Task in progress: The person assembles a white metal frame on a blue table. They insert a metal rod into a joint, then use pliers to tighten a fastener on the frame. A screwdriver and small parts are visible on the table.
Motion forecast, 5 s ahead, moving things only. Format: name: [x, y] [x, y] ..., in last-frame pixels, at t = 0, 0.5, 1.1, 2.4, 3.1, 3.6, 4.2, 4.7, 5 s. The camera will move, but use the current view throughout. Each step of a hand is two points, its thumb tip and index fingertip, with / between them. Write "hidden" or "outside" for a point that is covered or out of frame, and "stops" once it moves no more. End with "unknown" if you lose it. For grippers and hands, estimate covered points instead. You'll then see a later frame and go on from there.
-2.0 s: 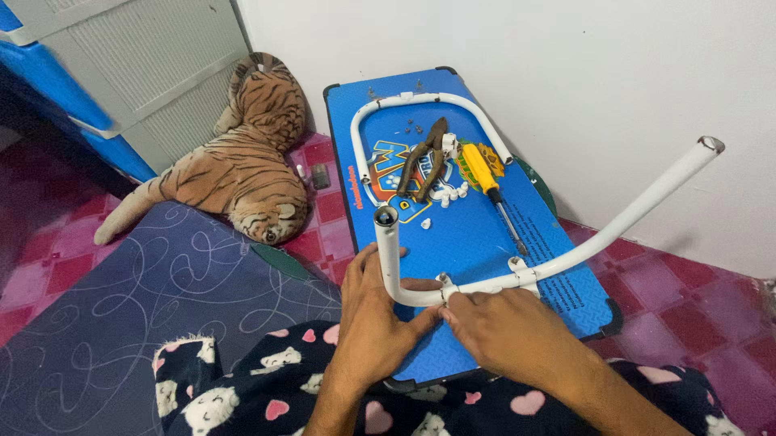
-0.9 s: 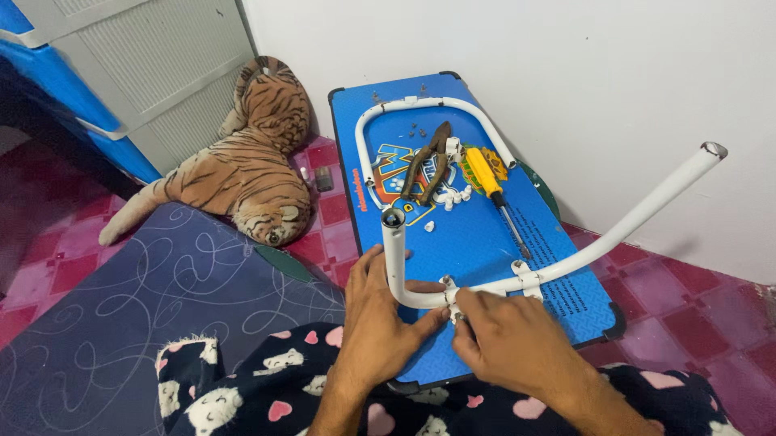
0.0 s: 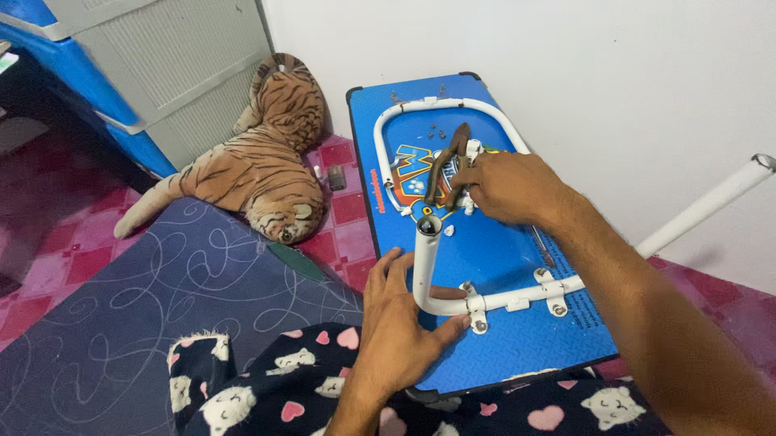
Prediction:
right hand: [476, 191]/[458, 185] [453, 214]/[418, 190] [430, 181]/[424, 174] [429, 222]/[430, 214] [518, 257]/[509, 242] [555, 279]/[534, 270] [538, 277]/[547, 273] [526, 271]/[539, 263] [524, 268]/[545, 260]

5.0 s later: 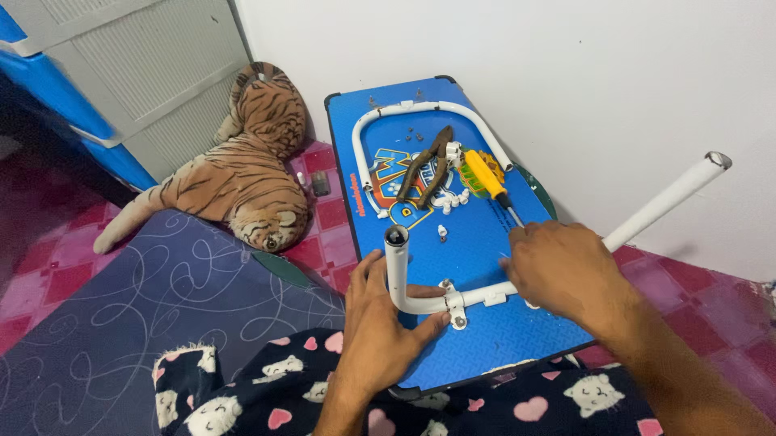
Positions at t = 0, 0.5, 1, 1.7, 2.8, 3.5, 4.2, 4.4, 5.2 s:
right hand: [505, 262]/[525, 253] [519, 263]/[528, 257] [524, 271]/[532, 269] [444, 250]/[461, 247] [560, 318]/[530, 301] [540, 316]/[538, 305] [554, 318]/[524, 299] stops

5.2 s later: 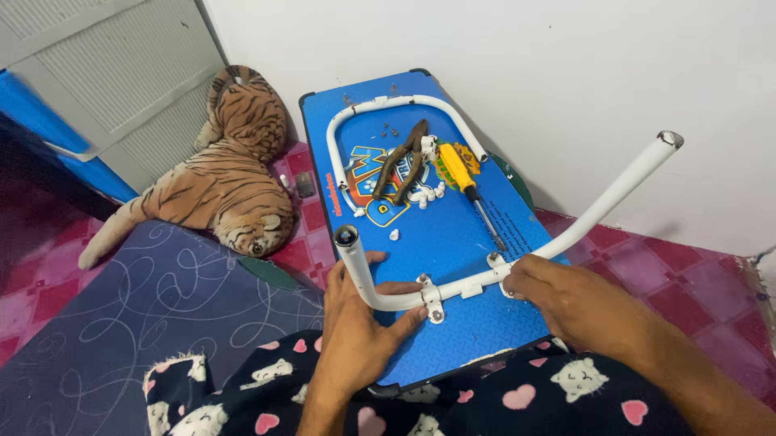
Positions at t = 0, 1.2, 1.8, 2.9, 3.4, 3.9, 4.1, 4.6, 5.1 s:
left hand: [425, 315]/[417, 288] [424, 314]/[416, 287] [426, 316]/[418, 289] [425, 314]/[416, 287] [371, 245]/[381, 247] [361, 215]/[369, 229] [357, 206]/[365, 218] [353, 197]/[365, 218] [354, 195]/[346, 200]
right hand: [532, 301]/[502, 286] [528, 304]/[513, 289] [505, 294]/[522, 289] [505, 290]/[517, 290] [577, 210]/[592, 174] [549, 191]/[579, 146] [539, 190]/[563, 145] [525, 186]/[540, 146] [518, 183]/[528, 145]

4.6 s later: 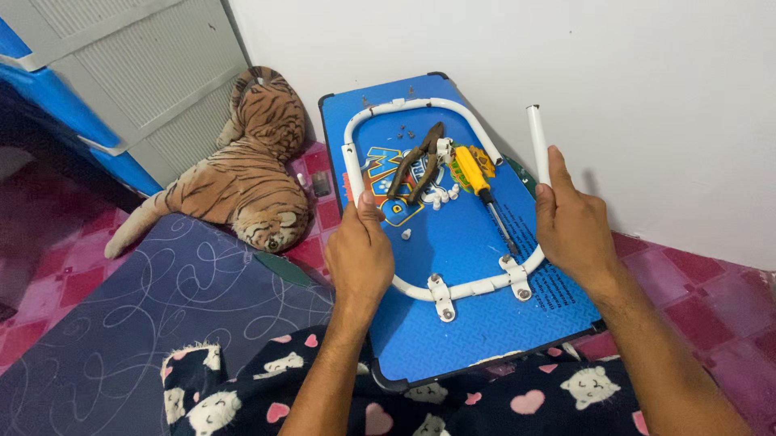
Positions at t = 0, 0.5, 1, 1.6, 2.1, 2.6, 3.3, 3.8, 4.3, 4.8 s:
white U-shaped metal leg: [399, 104] [399, 104] [399, 104] [399, 104] [399, 104] [399, 104] [399, 103] [410, 101] [373, 67] [383, 85]
left hand: [365, 196]/[376, 217] [366, 194]/[358, 199] [366, 198]/[358, 208] [368, 203]/[352, 214] [369, 205]/[353, 219] [370, 208]/[346, 215] [349, 164]/[355, 186] [358, 154]/[339, 162] [340, 154]/[337, 159] [344, 144]/[335, 157]
right hand: [538, 190]/[554, 150] [531, 186]/[542, 149] [528, 189]/[535, 154] [524, 193]/[530, 162] [521, 193]/[525, 167] [523, 198]/[526, 175] [520, 194]/[523, 167] [522, 197]/[522, 167] stops

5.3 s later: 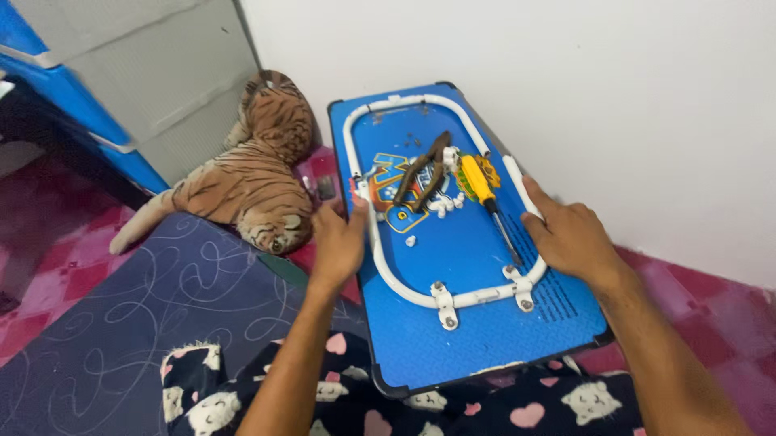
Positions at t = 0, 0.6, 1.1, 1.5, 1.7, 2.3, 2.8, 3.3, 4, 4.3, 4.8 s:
left hand: [359, 204]/[339, 201] [370, 208]/[357, 220] [371, 210]/[336, 205] [405, 241]/[400, 223] [446, 329]/[441, 307] [447, 319]/[444, 296] [444, 315]/[444, 297] [429, 297]/[432, 281] [446, 289]/[431, 287] [436, 289]/[439, 289] [445, 292]/[447, 285]
right hand: [527, 217]/[528, 176] [528, 218]/[528, 185] [524, 224]/[526, 191] [526, 220]/[527, 191] [539, 235]/[533, 225] [523, 295]/[502, 279] [541, 253]/[541, 241] [495, 234]/[518, 246] [513, 271]/[523, 279] [502, 262]/[523, 270] [504, 267]/[522, 270]

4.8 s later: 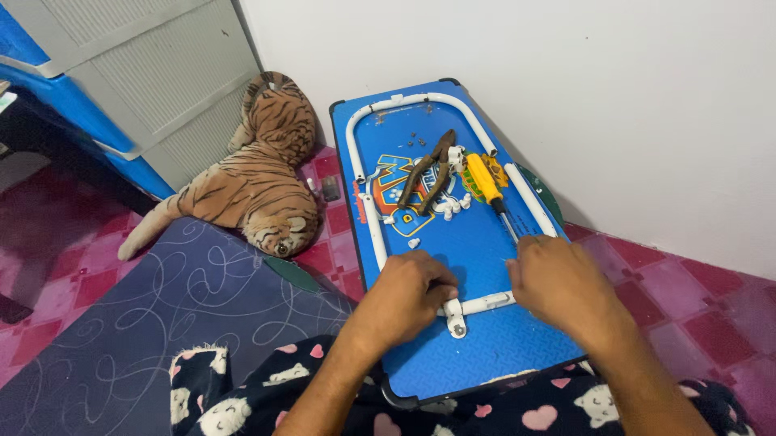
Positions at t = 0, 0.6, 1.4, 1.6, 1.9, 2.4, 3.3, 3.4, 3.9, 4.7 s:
rusty pliers: [432, 167] [432, 167] [438, 165] [434, 164] [433, 136] [563, 233] [561, 210] [566, 208] [560, 211] [556, 207]
left hand: [453, 293]/[454, 286] [444, 294]/[457, 281] [447, 202]/[416, 187] [436, 177]/[415, 181] [413, 143]/[420, 178] [521, 194]/[530, 256] [512, 267]/[520, 253] [514, 268]/[522, 253] [511, 263]/[520, 248] [517, 276]/[525, 246]
right hand: [512, 265]/[531, 268] [506, 255]/[526, 267] [540, 232]/[531, 251] [538, 234]/[531, 253] [542, 236]/[544, 234] [538, 244]/[532, 223] [554, 229]/[539, 224] [583, 222]/[554, 226] [583, 198]/[519, 152] [543, 195]/[546, 124]

